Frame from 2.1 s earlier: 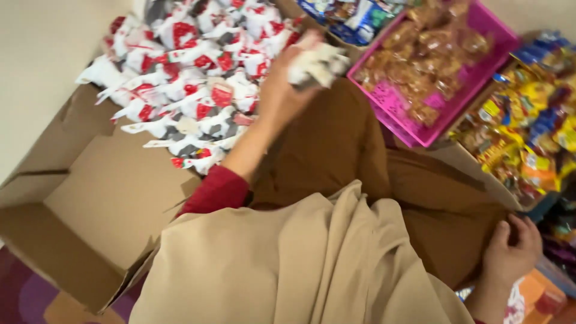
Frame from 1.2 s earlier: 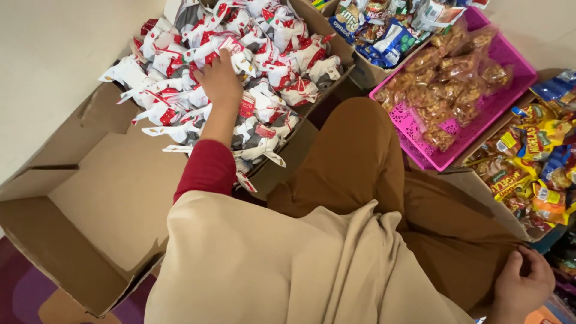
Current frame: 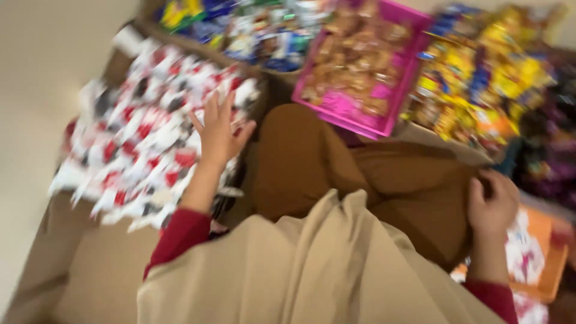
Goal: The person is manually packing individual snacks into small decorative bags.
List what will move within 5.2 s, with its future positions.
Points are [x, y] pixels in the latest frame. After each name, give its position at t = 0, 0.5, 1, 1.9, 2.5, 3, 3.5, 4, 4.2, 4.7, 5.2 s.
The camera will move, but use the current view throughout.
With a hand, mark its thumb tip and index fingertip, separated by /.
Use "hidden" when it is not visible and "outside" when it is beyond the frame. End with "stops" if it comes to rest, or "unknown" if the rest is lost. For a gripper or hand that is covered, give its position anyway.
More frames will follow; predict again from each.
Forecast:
white strawberry-print bag: hidden outside outside outside outside [476, 218] [434, 194] [440, 194] [408, 183] [428, 185] [428, 181]
left hand: [253, 124]/[232, 93] [321, 125]/[306, 110] [332, 119]/[316, 111] [339, 119]/[306, 105] [351, 136]/[334, 121] [460, 189]/[462, 185] [424, 167]/[431, 143] [413, 174]/[409, 167] [406, 165]/[406, 159] [404, 160]/[409, 146] [409, 158]/[405, 155]
right hand: [478, 180]/[481, 174] [488, 174]/[484, 176] [447, 284]/[447, 283] [468, 319]/outside [519, 320]/[530, 322] [451, 249]/[459, 235] [455, 193]/[491, 169] [397, 220]/[385, 210] [412, 222]/[411, 220] [453, 182]/[459, 176] [452, 184]/[456, 176]

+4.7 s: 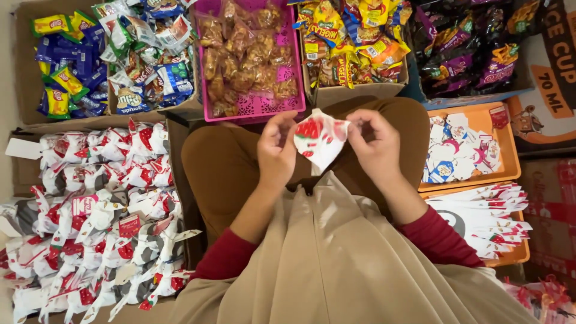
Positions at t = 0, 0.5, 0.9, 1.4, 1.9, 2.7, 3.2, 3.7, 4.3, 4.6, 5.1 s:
white strawberry-print bag: [320, 140] [321, 136] [320, 135] [311, 122] [314, 126] [326, 126] [309, 146] [314, 153] [317, 147] [300, 126] [301, 122]
left hand: [297, 127]/[294, 114] [305, 123]/[304, 122] [298, 128]/[291, 101] [286, 120]/[299, 119] [303, 126]/[309, 114] [332, 195]/[282, 153] [323, 137]/[310, 113] [304, 137]/[306, 134] [307, 136]/[300, 133] [298, 131]/[296, 134] [281, 125]/[283, 115]
right hand: [349, 124]/[350, 117] [348, 126]/[346, 118] [351, 125]/[345, 124] [347, 135]/[334, 120] [318, 138]/[310, 113] [359, 118]/[354, 82] [316, 138]/[314, 117] [320, 134]/[317, 127] [321, 125]/[330, 105] [313, 142]/[309, 136] [301, 140]/[298, 124]

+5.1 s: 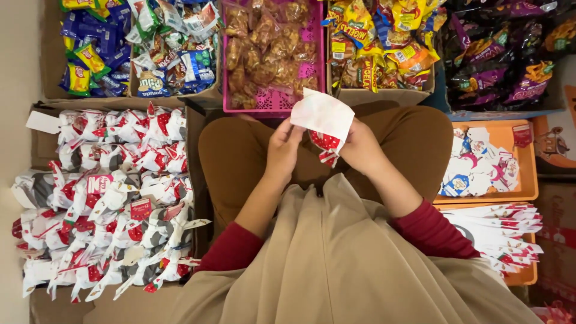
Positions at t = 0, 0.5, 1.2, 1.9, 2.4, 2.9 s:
white strawberry-print bag: [323, 121] [311, 133] [260, 120] [268, 118] [270, 139] [252, 132]
brown snack in clear wrapper: [306, 85] [306, 85] [307, 89] [311, 67] [283, 139] [275, 153]
left hand: [303, 122]/[304, 112] [299, 141]/[284, 123] [237, 117]/[232, 112] [245, 112]/[243, 102] [260, 127]/[254, 130] [265, 138]/[258, 140]
right hand: [322, 140]/[320, 123] [328, 139]/[321, 130] [303, 80]/[306, 81] [318, 73]/[340, 60] [294, 143]/[291, 130] [274, 150]/[274, 146]

